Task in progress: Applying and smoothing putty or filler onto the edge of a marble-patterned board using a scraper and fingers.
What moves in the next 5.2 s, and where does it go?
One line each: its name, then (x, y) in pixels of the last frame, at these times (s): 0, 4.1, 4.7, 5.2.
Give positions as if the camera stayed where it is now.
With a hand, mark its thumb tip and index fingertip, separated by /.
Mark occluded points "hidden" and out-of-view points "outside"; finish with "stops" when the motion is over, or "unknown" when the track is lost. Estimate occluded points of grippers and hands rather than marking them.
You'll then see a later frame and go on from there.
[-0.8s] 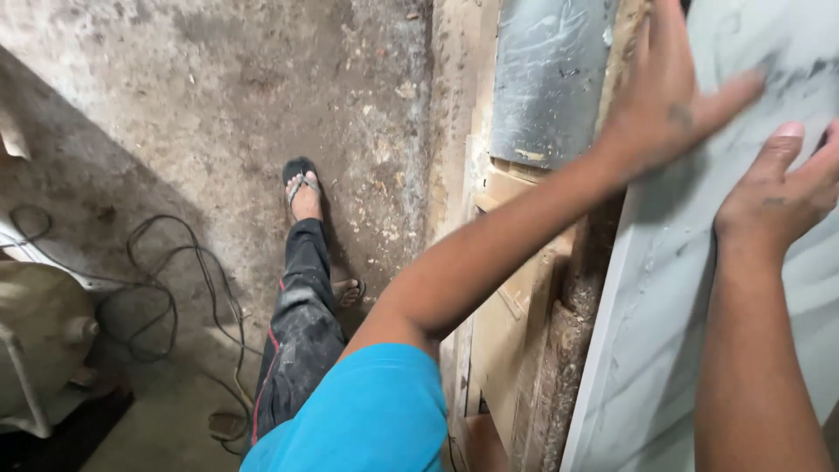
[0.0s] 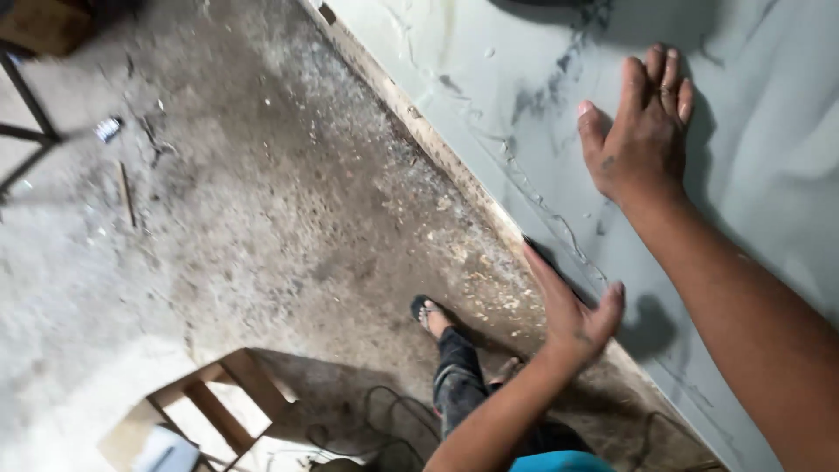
black sandpaper block: (544, 260) (586, 331) (499, 207) (444, 154)
left hand: (618, 289)/(530, 251) (638, 391)/(572, 310) (565, 242)/(489, 202) (496, 174)/(441, 147)
right hand: (587, 109)/(630, 62) (625, 85)/(632, 105) (584, 107)/(622, 66) (586, 105)/(627, 65)

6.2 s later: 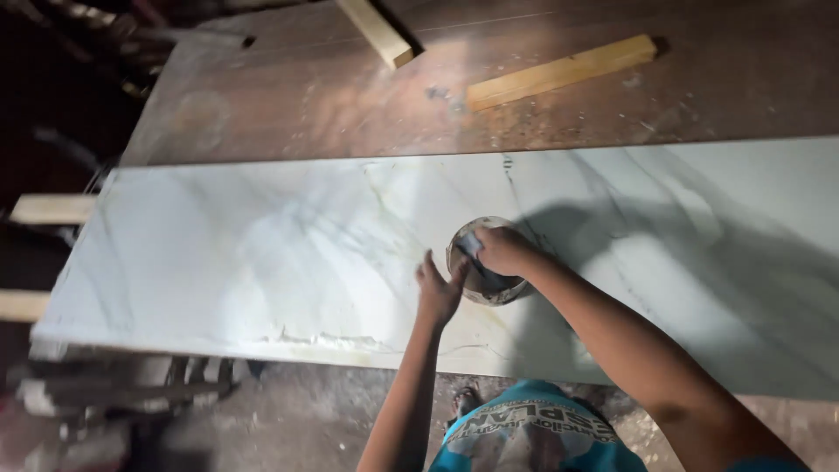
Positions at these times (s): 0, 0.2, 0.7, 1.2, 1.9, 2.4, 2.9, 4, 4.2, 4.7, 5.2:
putty-stained plastic container: (488, 261) (492, 254) (594, 234) (671, 214) (675, 201) stops
black sandpaper block: (472, 249) (503, 241) (606, 213) (715, 412) (668, 376) (758, 383) (723, 381) (673, 380) (777, 385) (800, 385) outside
left hand: (467, 260)/(429, 252) (482, 273)/(455, 253) (563, 251)/(563, 221) (649, 224)/(624, 200) (748, 312)/(746, 287) (782, 319)/(773, 298) (775, 317)/(769, 296) (772, 313)/(769, 293) (756, 309)/(759, 289) (752, 310)/(758, 291) (776, 322)/(770, 296)
right hand: (476, 247)/(480, 246) (483, 252)/(492, 251) (609, 222)/(609, 210) (711, 408)/(728, 407) (659, 372)/(676, 377) (741, 378)/(768, 388) (693, 366)/(734, 388) (656, 375)/(688, 379) (756, 369)/(802, 393) (760, 361)/(825, 390) outside

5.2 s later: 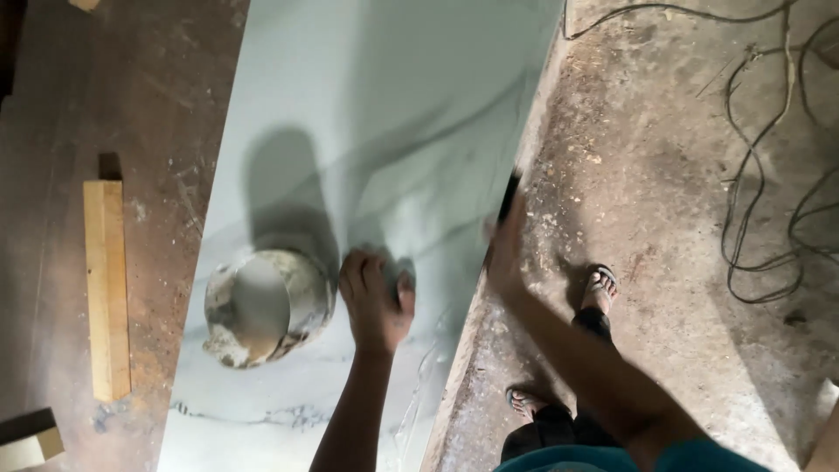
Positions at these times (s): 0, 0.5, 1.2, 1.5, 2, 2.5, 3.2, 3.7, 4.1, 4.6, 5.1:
black sandpaper block: (507, 201) (532, 96) (554, 19) (561, 5) (547, 73) (555, 36) (550, 58) (552, 54) (552, 59) (552, 64) (555, 34)
right hand: (471, 237)/(500, 197) (521, 118)/(539, 80) (552, 26)/outside (562, 7)/outside (552, 58)/(543, 57) (563, 20)/(546, 15) (557, 47)/(546, 58) (561, 42)/(546, 43) (563, 46)/(543, 52) (564, 47)/(536, 44) (565, 21)/(543, 19)

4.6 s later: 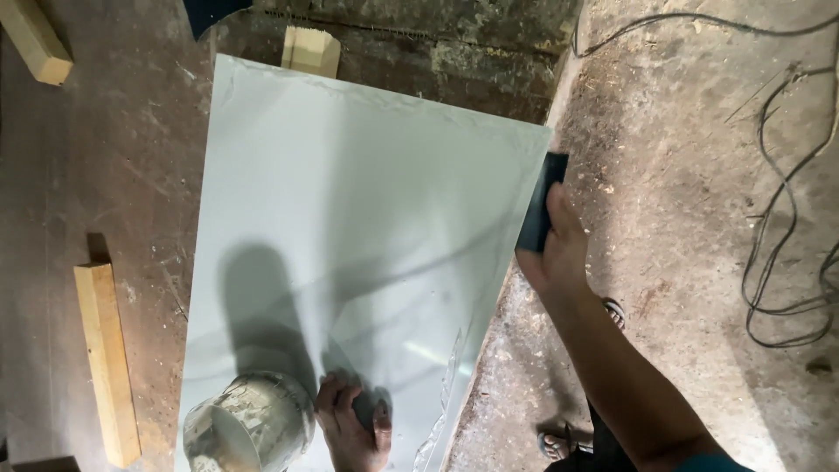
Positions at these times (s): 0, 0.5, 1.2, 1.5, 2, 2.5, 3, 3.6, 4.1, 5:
black sandpaper block: (541, 201) (547, 161) (500, 319) (466, 409) (472, 382) (455, 446) (465, 401) (485, 381) (512, 283) (509, 399)
right hand: (555, 187)/(525, 170) (558, 151)/(534, 141) (505, 316)/(492, 287) (476, 401)/(458, 392) (474, 386)/(467, 392) (462, 425)/(447, 417) (466, 352)/(470, 378) (502, 346)/(487, 359) (528, 234)/(529, 262) (510, 372)/(505, 370)

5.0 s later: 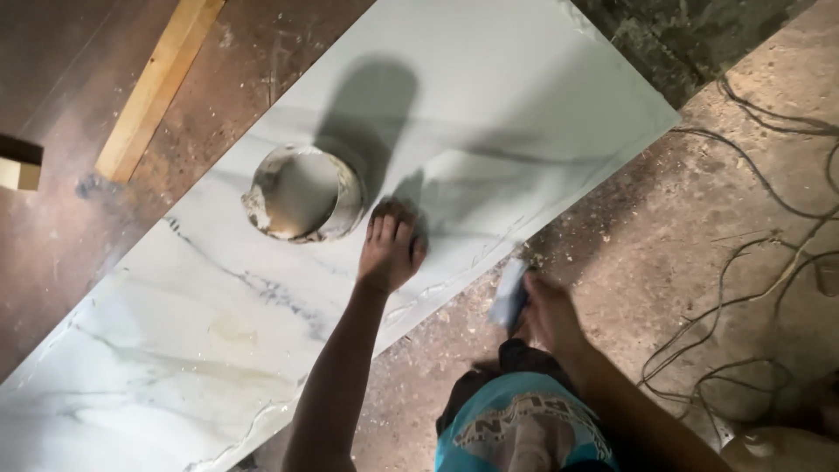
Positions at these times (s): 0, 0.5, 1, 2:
black sandpaper block: (510, 294) hidden hidden (460, 323)
left hand: (425, 238)/(414, 223) (366, 214)/(376, 206) (325, 196)/(312, 177) (457, 324)/(443, 331)
right hand: (527, 273)/(517, 274) (623, 259)/(625, 223) (715, 310)/(718, 312) (496, 111)/(484, 100)

